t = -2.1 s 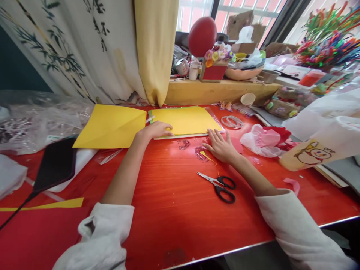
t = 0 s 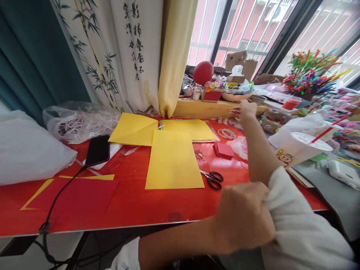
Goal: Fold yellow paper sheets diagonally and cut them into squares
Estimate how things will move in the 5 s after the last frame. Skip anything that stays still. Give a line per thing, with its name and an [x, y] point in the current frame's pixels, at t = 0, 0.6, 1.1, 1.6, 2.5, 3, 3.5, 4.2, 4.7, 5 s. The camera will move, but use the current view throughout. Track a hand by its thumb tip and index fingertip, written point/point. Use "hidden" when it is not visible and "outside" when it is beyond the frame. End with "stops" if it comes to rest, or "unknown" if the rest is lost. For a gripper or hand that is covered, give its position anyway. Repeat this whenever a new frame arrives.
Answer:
yellow paper sheet: [173, 157] [173, 157] [173, 157] [179, 162] [181, 171] [184, 170] [186, 168] [193, 168] [189, 167] [189, 165]
black-handled scissors: [211, 178] [211, 178] [211, 178] [220, 168] [229, 168] stops
right hand: [233, 97]/[230, 99] [212, 161]/[182, 167] [160, 266]/[148, 209] [226, 172]/[227, 169] [196, 200]/[195, 195] [213, 185]/[220, 171] [218, 210]/[215, 193] [222, 217]/[220, 200] [230, 223]/[230, 204] [233, 231]/[228, 214]

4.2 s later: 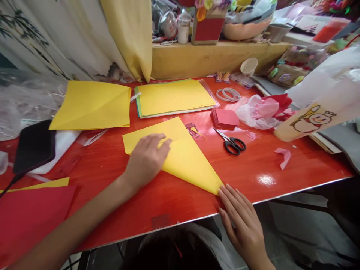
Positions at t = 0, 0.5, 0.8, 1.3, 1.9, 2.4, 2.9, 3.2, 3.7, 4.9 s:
yellow paper sheet: [179, 155] [175, 151] [175, 149] [175, 149] [174, 148] [173, 148] stops
left hand: [169, 151]/[172, 143] [200, 190]/[212, 184] [202, 185]/[214, 181] [201, 184]/[215, 179] [201, 183]/[213, 177] [201, 182]/[213, 174] [200, 181]/[212, 172] [205, 182]/[211, 171] stops
right hand: [222, 208]/[220, 192] [232, 213]/[235, 198] [236, 223]/[231, 211] [242, 218]/[238, 206] [238, 208]/[237, 196] [232, 195]/[234, 183] [228, 205]/[223, 196] [227, 206]/[222, 192] [227, 208]/[222, 193] [223, 206]/[221, 189]

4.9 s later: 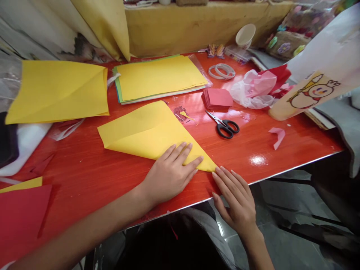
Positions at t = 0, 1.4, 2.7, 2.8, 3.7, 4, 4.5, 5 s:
yellow paper sheet: [155, 135] [141, 155] [146, 153] [146, 152] [144, 156] [144, 156] [146, 152] [145, 151]
left hand: [194, 170]/[201, 157] [181, 192]/[190, 176] [180, 186]/[185, 167] [180, 186]/[185, 167] [191, 210]/[207, 194] [193, 211]/[206, 193] [182, 191]/[188, 167] unknown
right hand: [214, 191]/[212, 175] [197, 188]/[191, 172] [221, 219]/[210, 209] [228, 221]/[216, 210] [219, 209]/[210, 204] [209, 204]/[204, 194] stops

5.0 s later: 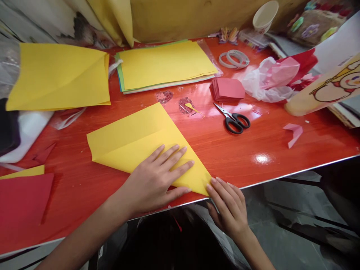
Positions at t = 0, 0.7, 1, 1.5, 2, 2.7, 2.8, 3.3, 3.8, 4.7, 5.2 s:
yellow paper sheet: [147, 144] [148, 144] [148, 143] [149, 143] [149, 138] [150, 138] [150, 139] [158, 149] stops

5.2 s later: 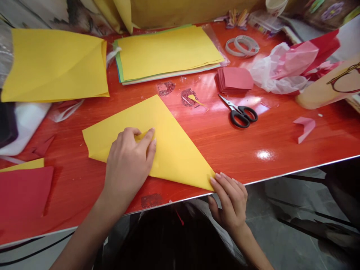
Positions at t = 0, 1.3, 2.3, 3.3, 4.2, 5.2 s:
yellow paper sheet: [159, 146] [153, 132] [151, 142] [151, 144] [145, 145] [130, 68]
left hand: [153, 143]/[153, 131] [174, 169]/[182, 151] [203, 210]/[214, 190] [154, 195]/[155, 175] [116, 186]/[97, 159] [117, 110]/[134, 111]
right hand: [212, 195]/[211, 181] [214, 197]/[214, 179] [225, 205]/[222, 189] [223, 198]/[217, 189] [216, 202]/[218, 189] [334, 184]/outside

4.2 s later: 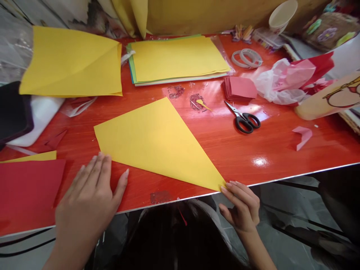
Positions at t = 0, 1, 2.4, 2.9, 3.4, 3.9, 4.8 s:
yellow paper sheet: [156, 144] [162, 73] [166, 179] [191, 135] [205, 105] [217, 107] [232, 109]
left hand: [126, 181]/[112, 154] [146, 109]/[158, 110] [166, 170]/[173, 153] [150, 103]/[172, 125] [163, 132]/[163, 114] [166, 140]/[169, 130] [154, 131]/[153, 109]
right hand: [221, 201]/[223, 189] [332, 182]/[359, 126] [282, 143]/[230, 144] [237, 144]/[241, 126] [234, 145]/[222, 145] [215, 149]/[209, 159] [215, 149]/[206, 159]

